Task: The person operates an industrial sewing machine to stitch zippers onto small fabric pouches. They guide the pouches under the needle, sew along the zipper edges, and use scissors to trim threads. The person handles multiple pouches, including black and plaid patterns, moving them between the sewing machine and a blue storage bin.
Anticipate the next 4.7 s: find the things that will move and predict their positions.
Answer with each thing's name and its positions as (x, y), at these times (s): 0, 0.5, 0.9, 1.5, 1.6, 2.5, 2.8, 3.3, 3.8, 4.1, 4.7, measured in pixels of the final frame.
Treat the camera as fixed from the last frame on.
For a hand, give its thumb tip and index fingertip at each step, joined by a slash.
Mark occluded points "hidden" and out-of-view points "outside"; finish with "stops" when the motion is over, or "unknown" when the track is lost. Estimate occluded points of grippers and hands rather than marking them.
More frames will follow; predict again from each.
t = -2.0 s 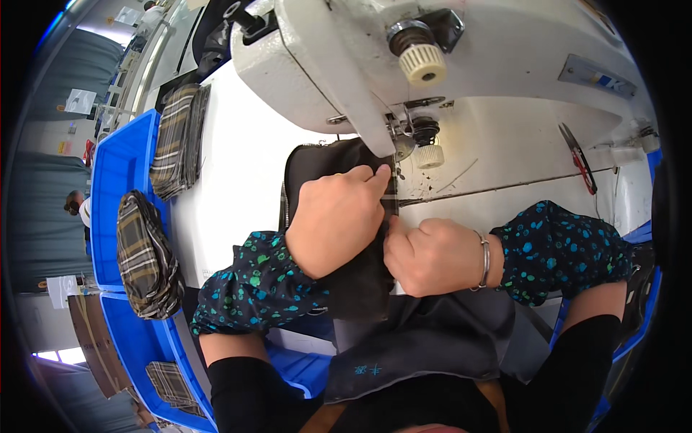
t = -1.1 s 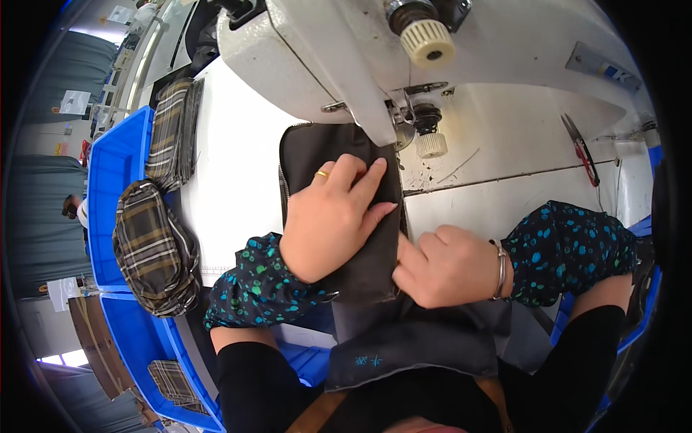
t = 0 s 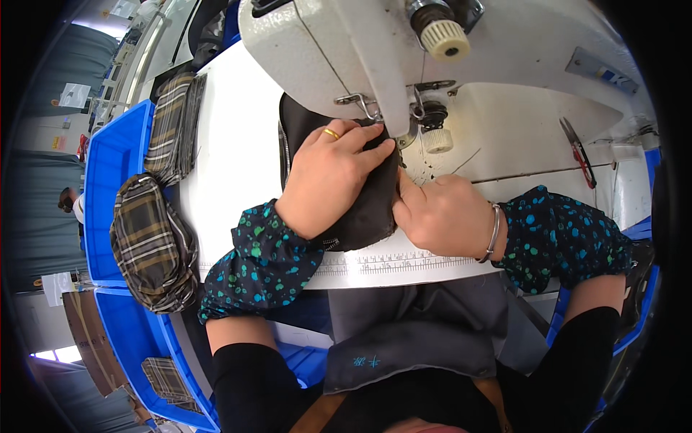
black zippered pouch with plaid lining: (337, 173) (339, 162) (340, 159) (336, 136) (334, 133) (293, 158) (389, 230) hidden (619, 349) stops
plaid fabric panel: (171, 127) (171, 127) (171, 127) (171, 127) (171, 127) (171, 127) (171, 127) (171, 127) (171, 127) (188, 120) (215, 132)
left hand: (366, 168)/(384, 145) (375, 226)/(387, 198) (373, 238)/(394, 203) (365, 191)/(388, 160) (366, 181)/(388, 153) (349, 208)/(375, 179) (439, 311)/(453, 305) (390, 236)/(393, 225) (254, 176)/(248, 164) (186, 140)/(184, 143) (266, 148)/(258, 159)
right hand: (411, 216)/(417, 202) (416, 229)/(419, 218) (416, 233)/(415, 219) (411, 188)/(413, 183) (412, 186)/(414, 181) (380, 180)/(395, 165) (475, 272)/(467, 247) unknown

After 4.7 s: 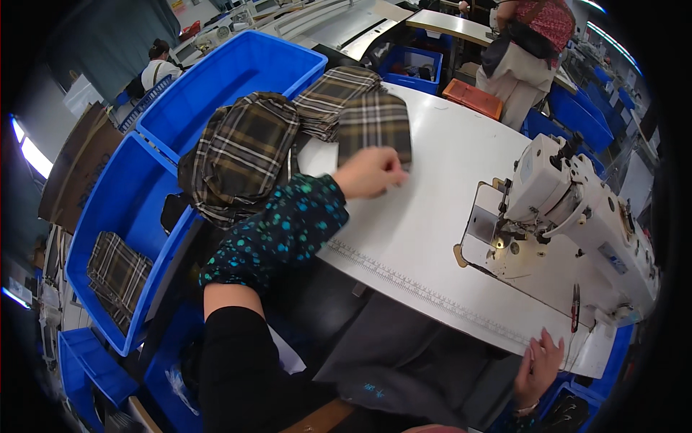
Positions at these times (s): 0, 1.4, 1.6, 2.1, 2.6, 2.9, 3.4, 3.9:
plaid fabric panel: (374, 132) (421, 226) (427, 229) (425, 229) (425, 229) (425, 229) (425, 229) (466, 246)
black zippered pouch piece with tag: (240, 154) (231, 115) (329, 215) (361, 321) (393, 372) (382, 387) (419, 301) (422, 232)
left hand: (401, 176)/(387, 177) (182, 117)/(185, 107) (263, 177)/(273, 155) (239, 297)/(250, 297) (397, 376)/(394, 372) (373, 402)/(385, 394) (289, 247)/(307, 229) (445, 222)/(446, 210)
right hand: (529, 353)/(534, 341) (439, 296)/(460, 271) (423, 308)/(444, 276) (406, 388)/(414, 372) (409, 383)/(417, 371) (411, 412)/(420, 398) (467, 377)/(484, 368) (441, 289)/(445, 283)

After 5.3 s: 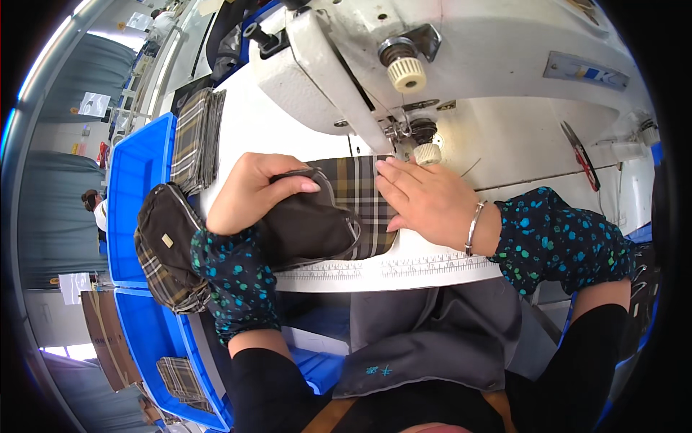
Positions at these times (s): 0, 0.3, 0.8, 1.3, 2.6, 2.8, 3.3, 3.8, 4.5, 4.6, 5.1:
plaid fabric panel: (351, 200) (366, 190) (392, 172) hidden hidden hidden hidden hidden hidden hidden hidden
black zippered pouch piece with tag: (297, 222) (328, 209) (324, 211) (332, 215) (331, 223) stops
red-handled thread snips: (581, 156) (581, 156) (581, 156) (581, 156) (449, 201) (394, 172) (398, 168) (402, 167) (410, 165) (411, 168) (411, 171)
left hand: (315, 186)/(313, 179) (377, 181)/(375, 165) (379, 170)/(376, 163) (384, 175)/(378, 163) (378, 175)/(380, 176) (371, 170)/(373, 173) (375, 175)/(378, 174) (379, 174)/(383, 173) (383, 179)/(386, 178) stops
right hand: (394, 227)/(383, 183) (397, 227)/(393, 192) (412, 229)/(412, 214) (483, 192)/(480, 182) (463, 201)/(450, 194) (403, 178)/(399, 169) (401, 173)/(400, 165) (405, 173)/(404, 163) (409, 170)/(410, 161) (410, 172)/(411, 162) (408, 176)/(408, 169)

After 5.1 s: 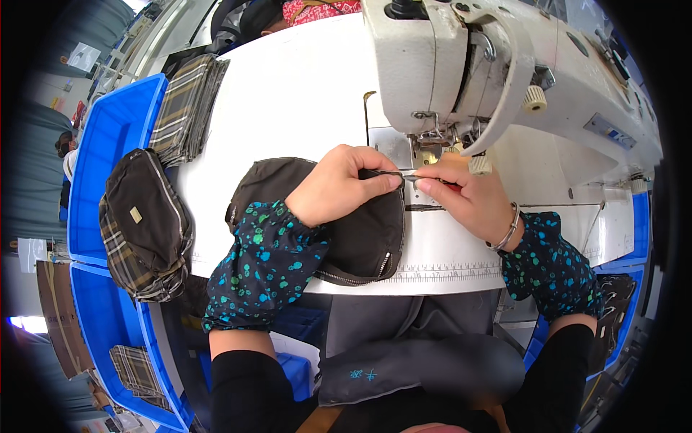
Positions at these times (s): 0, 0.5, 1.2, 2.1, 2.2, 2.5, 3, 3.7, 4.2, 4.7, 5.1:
plaid fabric panel: hidden hidden hidden (402, 179) (403, 180) (397, 173) (399, 170) (376, 261) (377, 261) (376, 259) (375, 240)
black zippered pouch piece with tag: (330, 223) (331, 224) (326, 216) (325, 219) (326, 219) (327, 219) (329, 216) (329, 208) (329, 206) (330, 205) (331, 181)
red-handled thread snips: (432, 180) (433, 176) hidden (529, 159) stops
left hand: (395, 183)/(396, 182) (398, 189)/(399, 188) (407, 180)/(403, 177) (394, 185)/(380, 170) (391, 189)/(378, 173) (383, 194)/(371, 176) (388, 173)/(379, 164) (388, 167)/(380, 161) (389, 160)/(379, 156) (391, 163)/(380, 157) (395, 146)/(391, 133)
right hand: (424, 184)/(422, 178) (426, 180)/(424, 171) (493, 168)/(497, 151) (420, 234)/(412, 217) (419, 235)/(411, 217) (409, 231)/(408, 208) (409, 222)/(411, 195) (419, 226)/(411, 205) (419, 224)/(408, 202) (420, 224)/(411, 201) (427, 208)/(417, 184)

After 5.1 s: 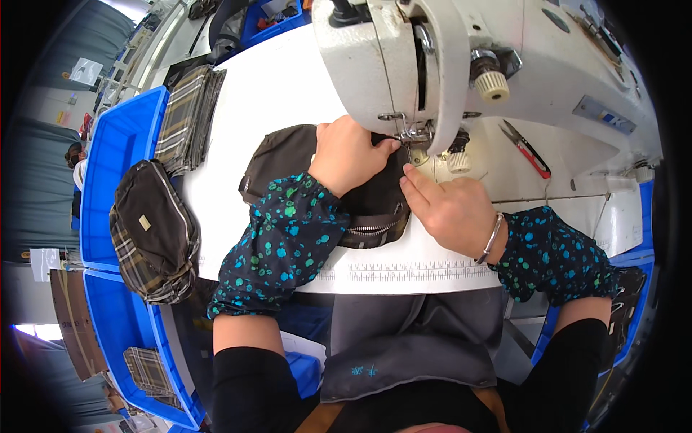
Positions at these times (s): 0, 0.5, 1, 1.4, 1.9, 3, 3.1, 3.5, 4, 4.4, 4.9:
plaid fabric panel: (373, 239) (373, 231) (384, 218) (268, 217) (267, 221) (283, 219) (283, 220) (282, 213) (281, 211) (286, 214) (287, 202)
black zippered pouch piece with tag: (328, 184) (324, 178) (322, 174) (323, 174) (320, 174) (326, 174) (325, 172) (325, 162) (323, 162) (322, 164) (317, 153)
left hand: (390, 146)/(385, 133) (391, 136)/(391, 117) (392, 183)/(388, 168) (387, 219)/(392, 189) (383, 215)/(392, 188) (390, 211)/(404, 189) (392, 210)/(406, 189) (395, 196)/(401, 177) (388, 197)/(395, 183) (389, 198)/(404, 186) (387, 192)/(402, 173)
right hand: (422, 206)/(411, 183) (422, 201)/(407, 176) (422, 192)/(408, 173) (413, 192)/(405, 175) (400, 199)/(408, 183) (413, 237)/(409, 215) (415, 235)/(410, 213) (418, 229)/(413, 207) (414, 237)/(410, 218) (413, 236)/(409, 217) (414, 221)/(409, 204)

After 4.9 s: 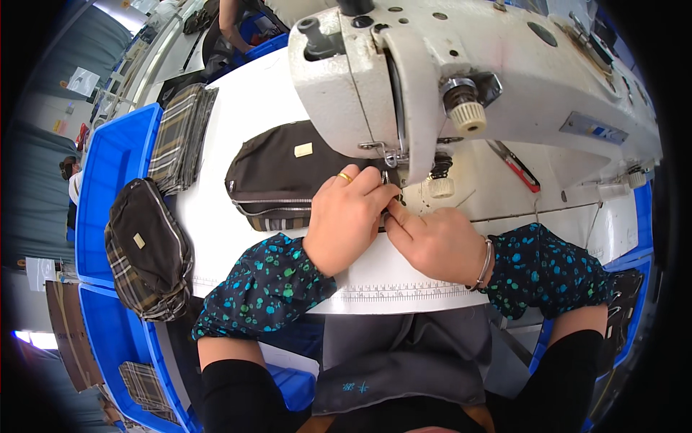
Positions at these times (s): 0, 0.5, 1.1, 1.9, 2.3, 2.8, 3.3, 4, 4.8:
plaid fabric panel: (277, 222) (272, 219) (275, 229) (265, 223) hidden hidden hidden (376, 235) (375, 180)
black zippered pouch piece with tag: (306, 173) (303, 170) (306, 178) (304, 175) (306, 193) (323, 229) (330, 238) (337, 254) (338, 251)
left hand: (376, 210)/(391, 191) (369, 206)/(375, 188) (375, 215)/(387, 193) (364, 216)/(384, 193) (375, 202)/(385, 183) (369, 203)/(389, 173) (377, 206)/(388, 177) (354, 202)/(358, 187) (369, 233)/(391, 208)
right hand: (404, 238)/(399, 222) (406, 230)/(394, 207) (405, 237)/(394, 221) (405, 235)/(397, 220) (404, 224)/(405, 216) (403, 228)/(398, 214) (408, 231)/(398, 221) (404, 222)/(399, 211) (402, 270)/(409, 261)

